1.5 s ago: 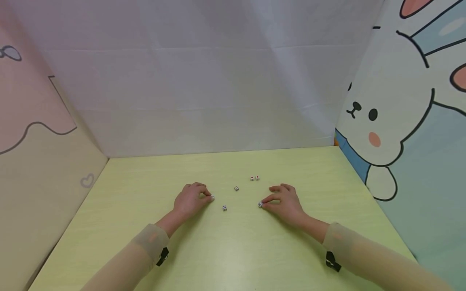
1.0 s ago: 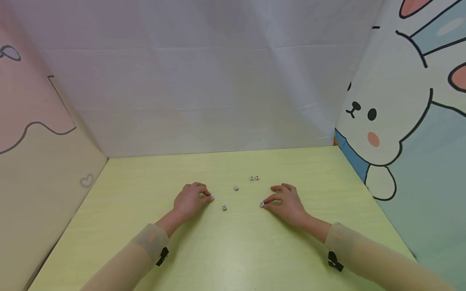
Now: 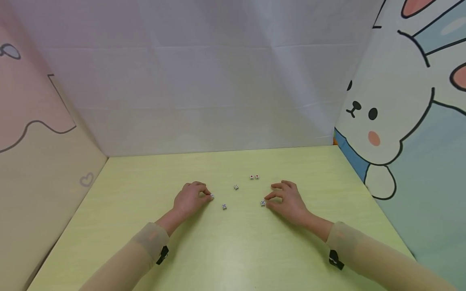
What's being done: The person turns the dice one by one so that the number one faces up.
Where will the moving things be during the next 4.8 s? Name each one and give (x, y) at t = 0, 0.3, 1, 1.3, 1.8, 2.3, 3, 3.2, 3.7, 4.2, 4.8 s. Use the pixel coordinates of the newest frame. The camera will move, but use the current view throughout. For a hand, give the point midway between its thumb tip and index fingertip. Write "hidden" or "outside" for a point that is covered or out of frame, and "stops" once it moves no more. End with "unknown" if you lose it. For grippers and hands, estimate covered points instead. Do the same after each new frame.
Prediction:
small white die: (263, 203) (263, 203) (263, 202) (263, 202) (263, 203) (263, 185) (262, 197) (260, 201) stops
right hand: (265, 203) (267, 201) (264, 201) (263, 202) (263, 203) (263, 186) (264, 198) (262, 201) stops

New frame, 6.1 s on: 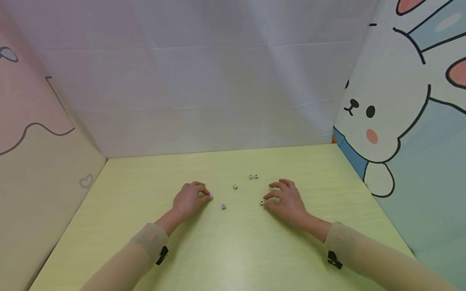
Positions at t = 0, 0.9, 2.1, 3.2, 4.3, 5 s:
small white die: (262, 203) (262, 203) (268, 183) (263, 172) stops
right hand: (264, 203) (263, 204) (268, 186) (264, 173) stops

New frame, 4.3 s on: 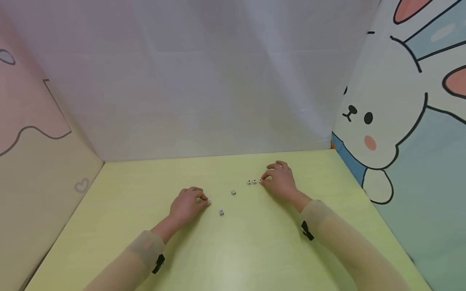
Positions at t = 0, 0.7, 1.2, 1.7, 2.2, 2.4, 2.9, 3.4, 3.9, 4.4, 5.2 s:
small white die: (221, 213) (221, 213) (221, 213) (221, 213) (221, 213) (221, 213) (221, 213) (221, 213) (221, 213) (222, 211) (249, 194)
right hand: (261, 181) (261, 180) (270, 176) (270, 180) (267, 186) (264, 189) (252, 202) (235, 210) (224, 210) (222, 211) (248, 195)

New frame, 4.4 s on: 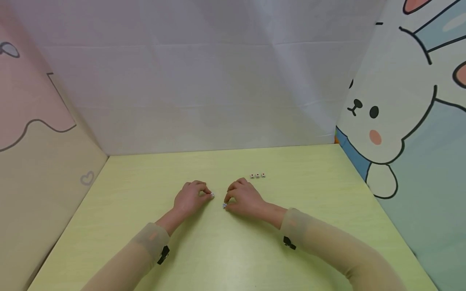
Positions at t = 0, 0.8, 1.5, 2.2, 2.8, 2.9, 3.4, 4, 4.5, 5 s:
small white die: (225, 205) (252, 189) (265, 196) (263, 201) stops
right hand: (225, 206) (252, 190) (265, 197) (263, 203) stops

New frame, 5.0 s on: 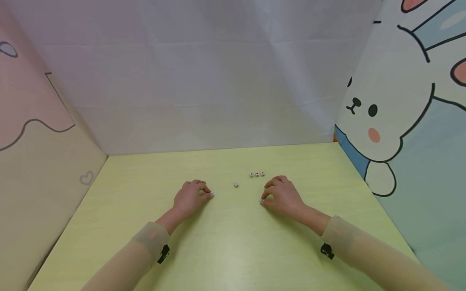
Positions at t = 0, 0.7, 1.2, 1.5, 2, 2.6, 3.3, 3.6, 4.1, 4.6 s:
small white die: (261, 201) (260, 188) (260, 191) (259, 198) (260, 200) stops
right hand: (262, 202) (260, 190) (260, 192) (260, 199) (261, 202) (263, 203) (265, 201) (268, 199) (266, 200) (264, 201)

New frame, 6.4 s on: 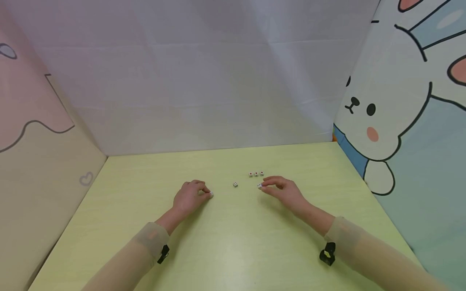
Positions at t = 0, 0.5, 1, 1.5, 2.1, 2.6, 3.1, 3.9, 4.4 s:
small white die: (260, 186) (262, 185) (258, 199) stops
right hand: (260, 187) (262, 187) (258, 200) (259, 203) (261, 203) (264, 202) (264, 201) (261, 203) (261, 203)

